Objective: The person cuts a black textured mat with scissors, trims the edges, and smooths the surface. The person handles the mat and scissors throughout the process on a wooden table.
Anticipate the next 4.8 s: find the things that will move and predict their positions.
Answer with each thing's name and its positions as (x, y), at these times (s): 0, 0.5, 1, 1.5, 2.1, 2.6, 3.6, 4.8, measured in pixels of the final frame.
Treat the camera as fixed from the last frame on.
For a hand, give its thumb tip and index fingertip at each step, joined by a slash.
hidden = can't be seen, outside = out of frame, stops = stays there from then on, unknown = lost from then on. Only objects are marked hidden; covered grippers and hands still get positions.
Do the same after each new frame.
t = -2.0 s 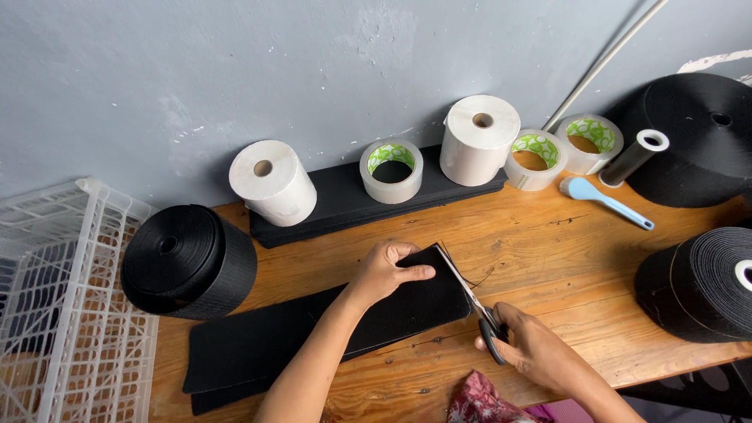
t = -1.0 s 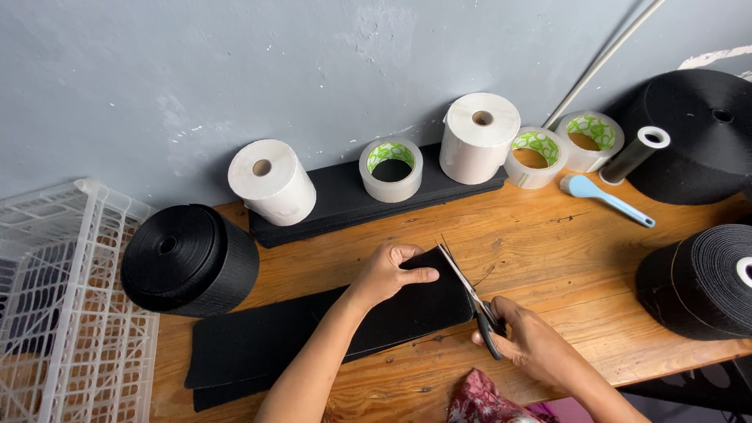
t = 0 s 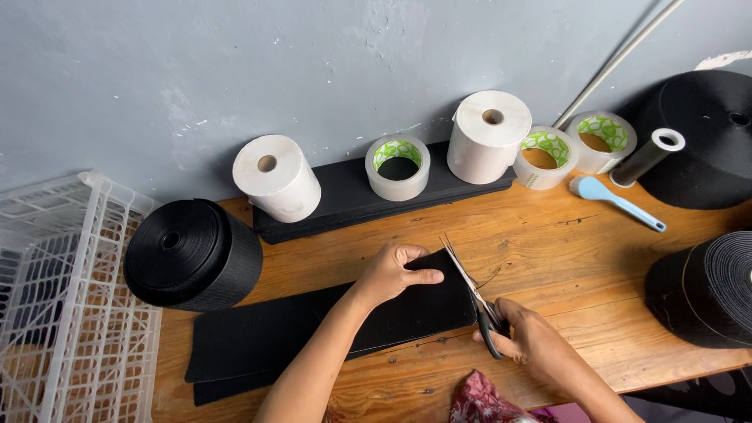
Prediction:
left hand: (445, 278)/(445, 271) (447, 279)/(445, 273) (447, 282)/(440, 279) (449, 284)/(449, 274) (441, 283)/(438, 257) (442, 283)/(447, 266) (444, 287)/(449, 269) (447, 290)/(449, 278)
right hand: (476, 336)/(502, 337) (477, 334)/(501, 334) (481, 337)/(501, 340) (481, 333)/(501, 335) (492, 334)/(512, 325) (486, 322)/(504, 312) (485, 329)/(508, 305) (496, 322)/(516, 312)

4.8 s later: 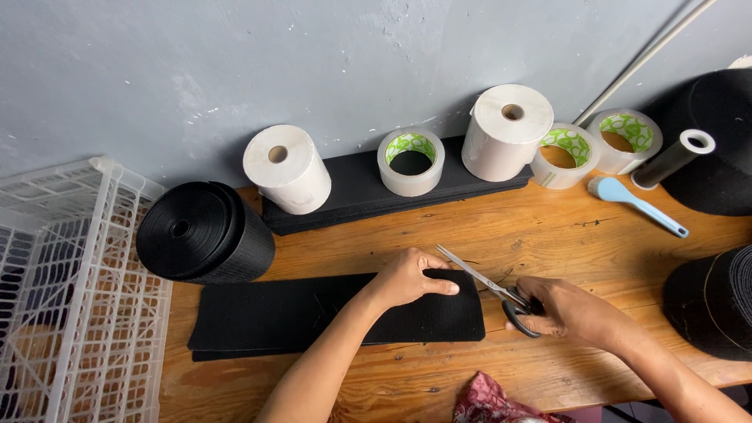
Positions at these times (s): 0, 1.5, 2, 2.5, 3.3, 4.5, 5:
black-handled scissors: (496, 289) (468, 230) (517, 241) (527, 250) stops
layered black textured mat strip: (337, 310) (334, 311) (334, 309) (335, 308) (375, 291) (412, 250) (410, 248)
left hand: (458, 290)/(460, 277) (453, 283)/(452, 271) (449, 278)/(440, 252) (444, 270)/(442, 265) (400, 264)/(392, 259) (284, 279)/(279, 273) (278, 279)/(274, 270)
right hand: (507, 325)/(528, 315) (482, 261)/(484, 260) (540, 267)/(552, 245) (458, 252)/(458, 252) (490, 228)/(490, 226) (557, 211)/(557, 211) (558, 209)/(556, 207)

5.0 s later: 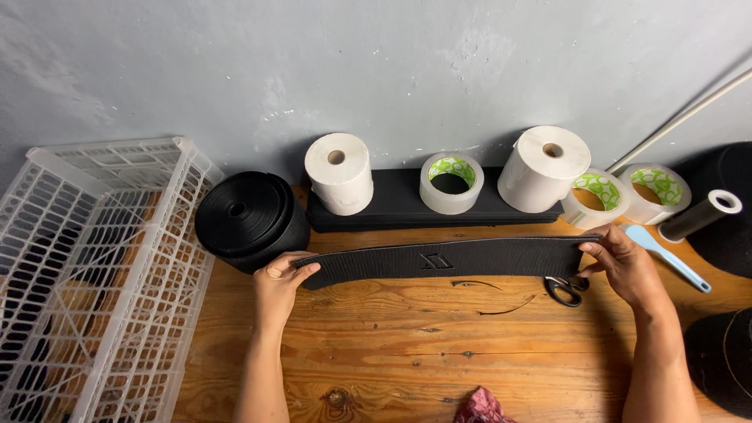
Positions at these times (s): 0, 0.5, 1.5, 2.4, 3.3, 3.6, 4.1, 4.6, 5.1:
left hand: (318, 266)/(315, 258) (315, 265)/(309, 259) (305, 271)/(302, 266) (304, 272)/(301, 270) (304, 272)/(301, 267) (303, 272)/(301, 265) (298, 270)/(295, 268) (295, 271)/(291, 270) (289, 273)/(288, 271)

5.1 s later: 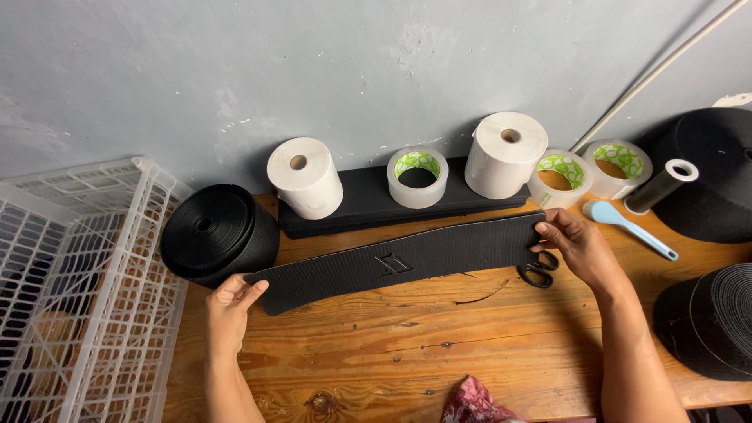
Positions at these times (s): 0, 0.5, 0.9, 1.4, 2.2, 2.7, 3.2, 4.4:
layered black textured mat strip: (399, 260) (383, 280) (382, 275) (383, 275) (385, 261) (395, 245) (392, 260) (391, 264)
left hand: (264, 283)/(262, 282) (251, 281)/(251, 274) (251, 280)/(250, 273) (247, 279)/(245, 273) (251, 285)/(248, 277) (266, 258)/(268, 261) (383, 270)/(364, 221) (485, 247)/(490, 240)
right hand: (539, 225)/(541, 232) (521, 252)/(518, 265) (532, 243)/(524, 241) (503, 259)/(509, 250) (515, 241)/(514, 239) (532, 235)/(526, 234) (530, 236)/(523, 235) (527, 260)/(526, 264)

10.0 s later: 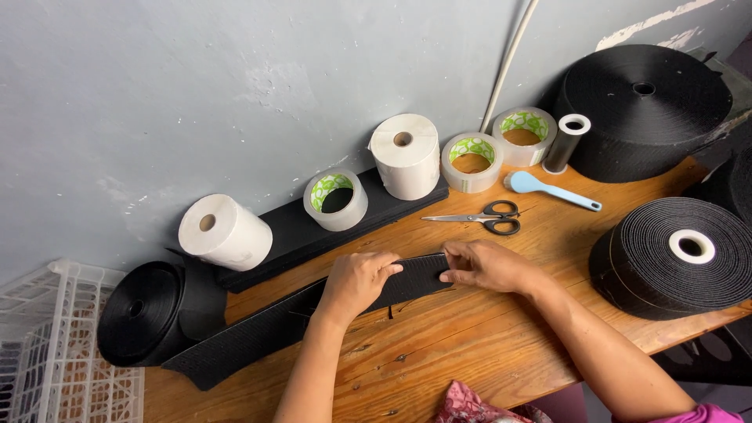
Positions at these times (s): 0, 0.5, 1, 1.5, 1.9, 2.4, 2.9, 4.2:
right hand: (445, 277)/(452, 273) (442, 260)/(451, 256) (438, 264)/(447, 262) (442, 259)/(450, 264) (443, 258)/(456, 263) (445, 261)/(453, 265) (443, 273)/(446, 269) (448, 272)/(454, 272)

